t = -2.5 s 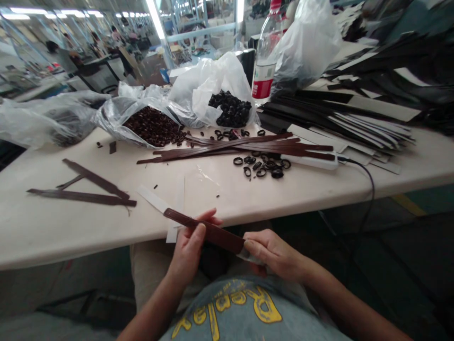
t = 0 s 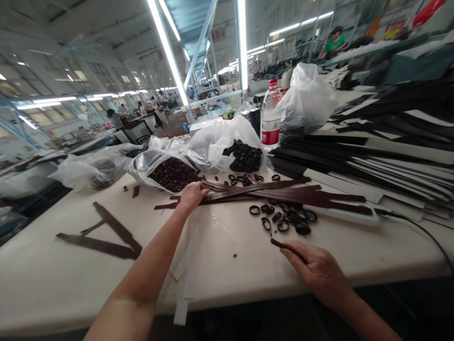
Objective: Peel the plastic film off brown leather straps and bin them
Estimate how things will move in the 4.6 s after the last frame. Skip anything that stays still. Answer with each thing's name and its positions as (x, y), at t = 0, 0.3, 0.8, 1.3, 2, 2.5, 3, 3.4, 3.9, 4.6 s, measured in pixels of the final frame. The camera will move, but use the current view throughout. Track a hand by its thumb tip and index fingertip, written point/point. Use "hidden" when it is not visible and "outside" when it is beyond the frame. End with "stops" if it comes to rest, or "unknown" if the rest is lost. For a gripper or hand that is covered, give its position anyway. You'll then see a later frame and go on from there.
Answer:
brown leather strap with plastic film: (297, 253) (297, 254) (283, 267) (240, 299) (239, 324) (241, 331) (241, 340) outside stops
small brown leather loop: hidden (203, 187) (200, 256) (218, 288) (220, 313) (222, 321) (222, 330) (227, 330) outside (237, 339)
left hand: (208, 190)/(206, 192) (207, 188)/(207, 187) (199, 262)/(199, 248) (215, 293)/(217, 276) (216, 315)/(219, 304) (223, 326)/(227, 315) (212, 326)/(215, 318) (218, 327)/(220, 319) outside/(238, 333) outside/(237, 328)
right hand: (284, 248)/(276, 244) (285, 247)/(277, 244) (270, 261)/(262, 256) (236, 300)/(232, 307) (241, 331)/outside (242, 338)/outside outside outside outside outside

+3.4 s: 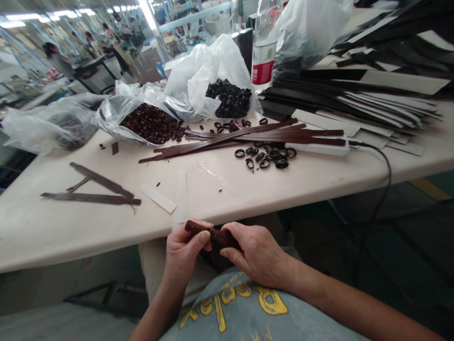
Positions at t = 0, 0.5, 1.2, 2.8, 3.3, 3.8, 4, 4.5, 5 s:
brown leather strap with plastic film: (227, 240) (227, 239) (229, 241) (42, 263) outside hidden hidden hidden hidden
small brown leather loop: (214, 234) (226, 238) (222, 238) hidden hidden hidden hidden hidden hidden
left hand: (206, 232)/(209, 229) (222, 241)/(222, 234) (222, 240)/(222, 232) (21, 269)/(51, 250) outside (23, 281)/(9, 276) (100, 218)/(90, 201) (209, 176)/(202, 158) (211, 184)/(200, 163)
right hand: (224, 250)/(227, 243) (222, 249)/(226, 249) (231, 249)/(237, 250) unknown

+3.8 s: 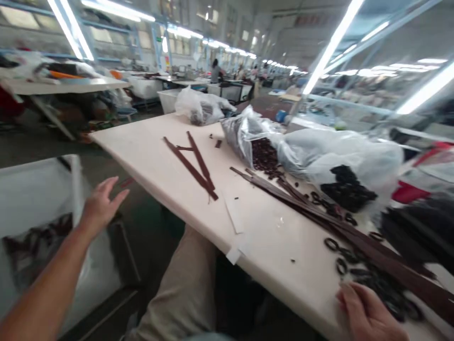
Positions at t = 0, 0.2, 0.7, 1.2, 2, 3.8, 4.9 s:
brown leather strap: hidden hidden hidden hidden (394, 253) outside (276, 322)
left hand: (142, 186)/(137, 175) (205, 193)/(203, 173) (292, 237)/(289, 212) (286, 244)/(284, 214) (260, 246)/(265, 237) (314, 286)/(304, 221) (277, 307)/(271, 277)
right hand: (346, 287)/(347, 291) (348, 288)/(345, 291) (354, 291)/(347, 293) (351, 291)/(344, 292) (305, 208)/(303, 205) outside (271, 323)/(270, 308)

